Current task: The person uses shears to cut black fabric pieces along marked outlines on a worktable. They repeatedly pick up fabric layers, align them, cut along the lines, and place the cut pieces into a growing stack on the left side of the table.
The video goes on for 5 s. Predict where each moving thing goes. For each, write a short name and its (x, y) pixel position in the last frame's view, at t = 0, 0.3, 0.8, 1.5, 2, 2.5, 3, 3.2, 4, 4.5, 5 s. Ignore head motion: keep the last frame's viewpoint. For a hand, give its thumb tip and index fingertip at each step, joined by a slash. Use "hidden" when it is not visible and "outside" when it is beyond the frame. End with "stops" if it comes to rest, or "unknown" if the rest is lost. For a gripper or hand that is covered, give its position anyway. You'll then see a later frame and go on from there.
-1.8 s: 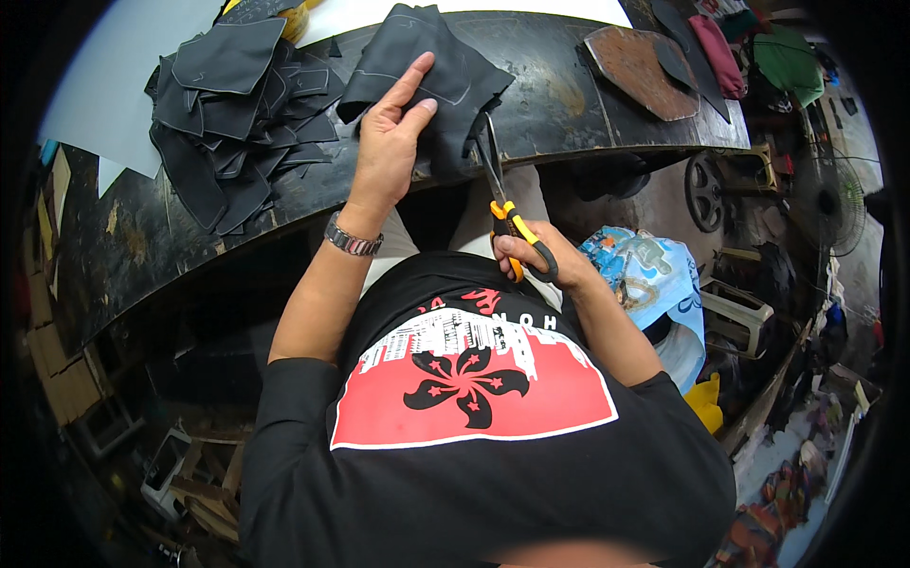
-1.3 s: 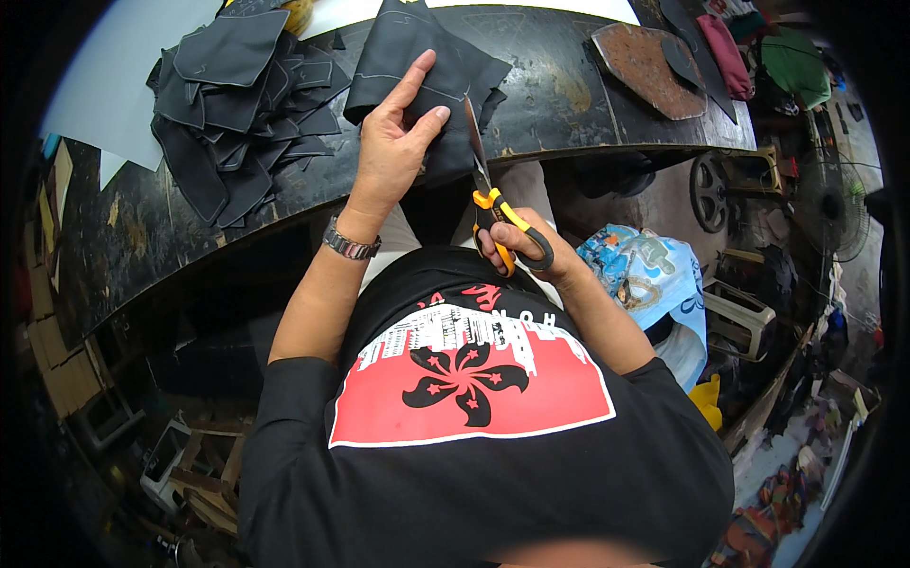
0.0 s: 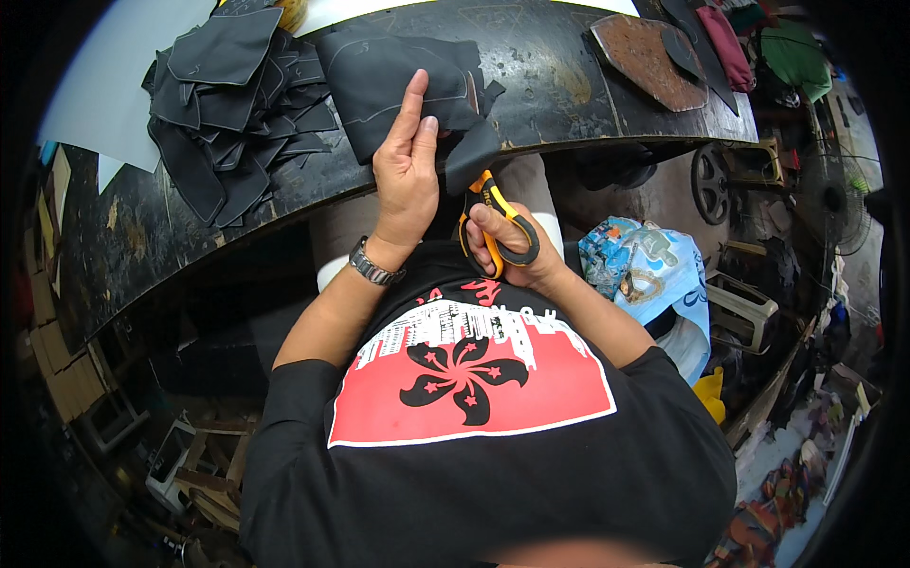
shears with yellow and black handles: (482, 180) (478, 186) (472, 187) (468, 188) (472, 175) (467, 183) (464, 167) (464, 165) (470, 180) (474, 164) (479, 161)
black fabric piece with marked outline: (398, 88) (394, 88) (382, 90) (379, 107) (388, 106) (379, 110) (382, 109) (380, 108) (380, 109) (389, 107) (394, 109)
left hand: (434, 120)/(420, 75) (433, 125)/(416, 79) (419, 129)/(402, 84) (406, 150)/(395, 109) (412, 155)/(408, 114) (406, 156)/(404, 116) (412, 161)/(407, 119) (413, 165)/(407, 123) (402, 162)/(389, 116) (412, 168)/(401, 119) (418, 171)/(405, 121)
right hand: (471, 207)/(479, 240) (466, 209)/(482, 246) (477, 202)/(473, 228) (471, 208)/(460, 237) (463, 200)/(453, 231) (461, 199)/(453, 241) (464, 185)/(445, 225) (461, 183)/(447, 225) (459, 211)/(474, 236) (466, 188)/(476, 221) (473, 180)/(480, 215)

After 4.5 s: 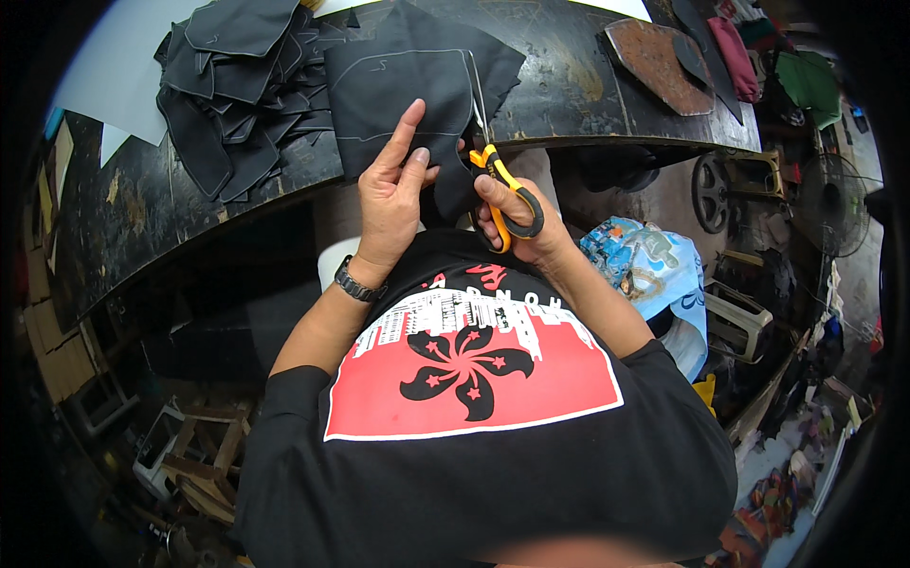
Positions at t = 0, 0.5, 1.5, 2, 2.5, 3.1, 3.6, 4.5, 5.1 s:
shears with yellow and black handles: (486, 152) (492, 150) (516, 185) (514, 186) (511, 180) (505, 173) (506, 178) (499, 190) (497, 190)
black fabric piece with marked outline: (405, 91) (410, 93) (420, 107) (412, 99) (421, 104) (421, 111) (424, 115) (414, 130) (416, 142)
left hand: (425, 153)/(417, 103) (430, 156)/(420, 106) (413, 134)/(386, 63) (400, 121)/(373, 55) (412, 135)/(387, 62) (419, 144)/(396, 67) (421, 147)/(399, 71) (406, 138)/(396, 81) (405, 151)/(400, 88)
right hand: (478, 175)/(484, 209) (486, 167)/(489, 203) (521, 218)/(521, 238) (507, 223)/(525, 237) (505, 212)/(518, 233) (501, 209)/(514, 228) (490, 214)/(508, 232) (509, 220)/(512, 244) (493, 226)/(510, 246)

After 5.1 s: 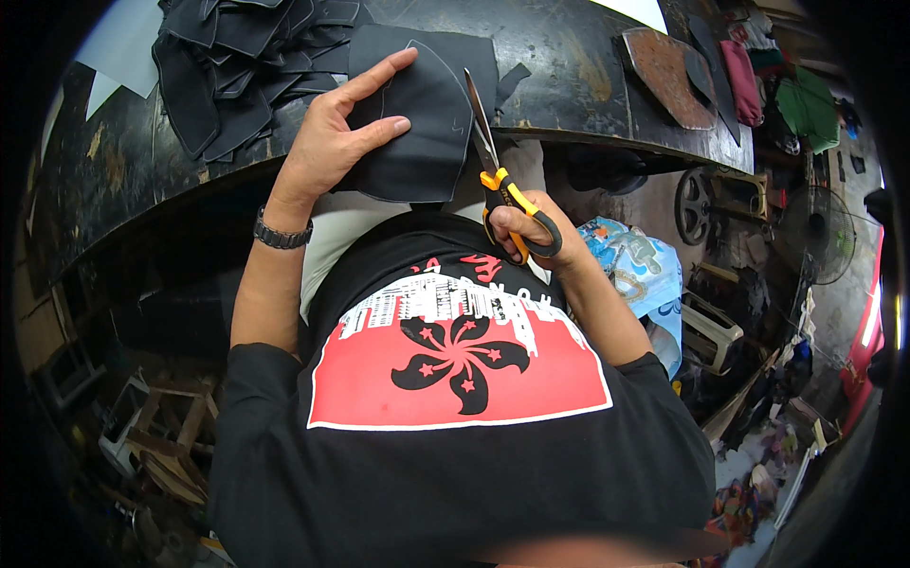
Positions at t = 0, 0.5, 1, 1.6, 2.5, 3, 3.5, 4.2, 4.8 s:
shears with yellow and black handles: (495, 176) (495, 171) (495, 178) (499, 173) (508, 161) (525, 172) (527, 151) (504, 176) (505, 174)
black fabric piece with marked outline: (419, 116) (429, 133) (429, 133) (428, 145) (432, 162) (417, 169) (446, 73) (461, 57) (456, 73)
left hand: (407, 125)/(411, 59) (413, 140)/(427, 73) (412, 149)/(429, 80) (413, 159)/(433, 87) (417, 184)/(459, 120) (402, 173)/(457, 151) (489, 143)/(500, 86) (459, 80)/(453, 41) (479, 118)/(455, 50)
right hand: (488, 212)/(501, 234) (495, 202)/(501, 229) (485, 215)/(501, 235) (489, 210)/(508, 231) (503, 201)/(516, 216) (532, 213)/(540, 232) (513, 169)/(504, 200) (493, 209)/(487, 224) (488, 215)/(490, 219)

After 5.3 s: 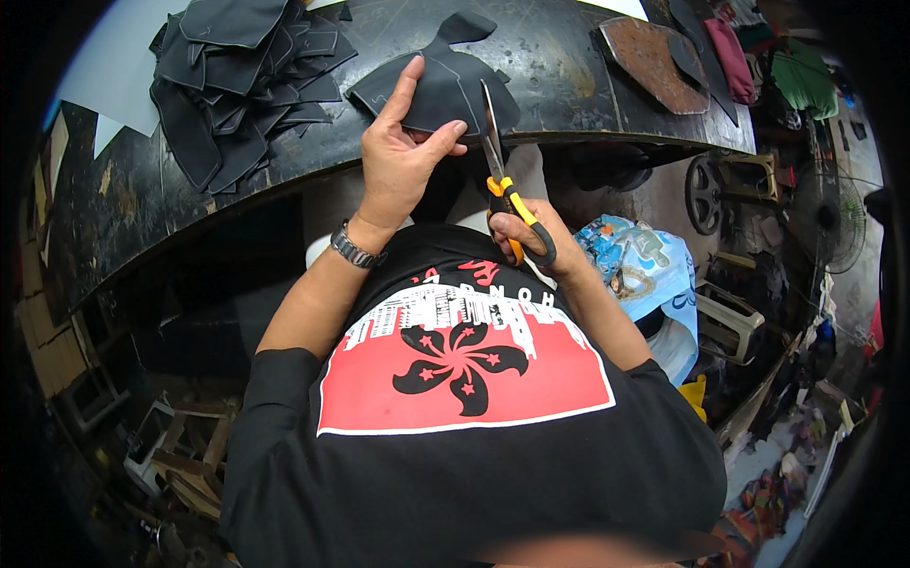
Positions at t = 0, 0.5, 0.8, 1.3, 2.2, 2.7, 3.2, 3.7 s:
black fabric piece with marked outline: (434, 91) (429, 90) (435, 106) (442, 119) (418, 113) (426, 121) (432, 125) (431, 129)
left hand: (464, 127)/(423, 60) (457, 126)/(420, 58) (468, 147)/(436, 76) (469, 169)/(450, 92) (430, 128)/(402, 57) (440, 143)/(409, 70) (445, 150)/(414, 78) (444, 151)/(409, 82)
right hand: (488, 217)/(492, 232) (487, 230)/(504, 244) (484, 212)/(500, 230) (499, 216)/(506, 239) (484, 235)/(502, 247) (478, 212)/(494, 238) (477, 194)/(485, 223) (463, 206)/(481, 231)

